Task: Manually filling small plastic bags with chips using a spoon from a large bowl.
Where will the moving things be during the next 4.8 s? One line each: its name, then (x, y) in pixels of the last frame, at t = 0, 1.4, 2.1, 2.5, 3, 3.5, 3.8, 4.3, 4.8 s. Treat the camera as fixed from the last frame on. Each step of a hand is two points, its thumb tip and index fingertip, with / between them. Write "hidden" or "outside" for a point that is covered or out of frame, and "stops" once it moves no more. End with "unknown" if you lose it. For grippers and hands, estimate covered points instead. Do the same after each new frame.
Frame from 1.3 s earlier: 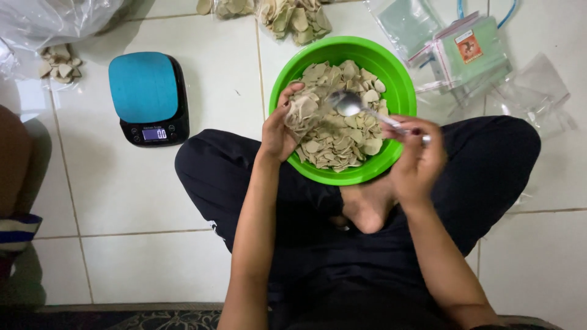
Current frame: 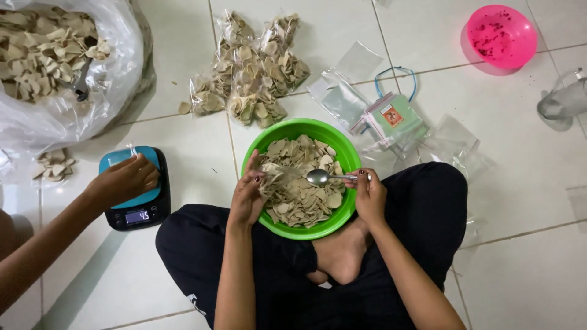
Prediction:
small clear plastic bag of chips: (274, 179) (269, 180) (271, 181) (266, 175) (163, 166) (126, 177) (129, 176) (129, 174) (133, 178)
left hand: (260, 179)/(266, 179) (255, 175)/(254, 172) (257, 177)/(255, 175) (248, 176)/(247, 174) (148, 170)/(145, 169) (116, 181)/(116, 181) (128, 177)/(117, 177) (100, 174)/(92, 176) (118, 183)/(115, 182)
right hand: (363, 172)/(354, 174) (364, 172)/(355, 174) (365, 172)/(356, 174) (367, 173)/(357, 175) (372, 171)/(363, 173) (373, 168)/(367, 170) (374, 169)/(368, 170) (374, 167)/(368, 168) (371, 174)/(366, 175)

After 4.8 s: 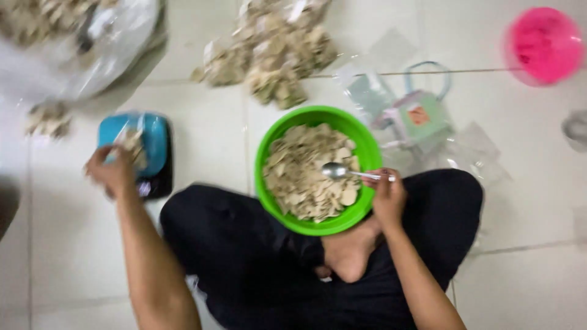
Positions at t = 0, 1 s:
small clear plastic bag of chips: (131, 145) (234, 83)
left hand: (115, 149)/(112, 147) (220, 101)/(214, 101)

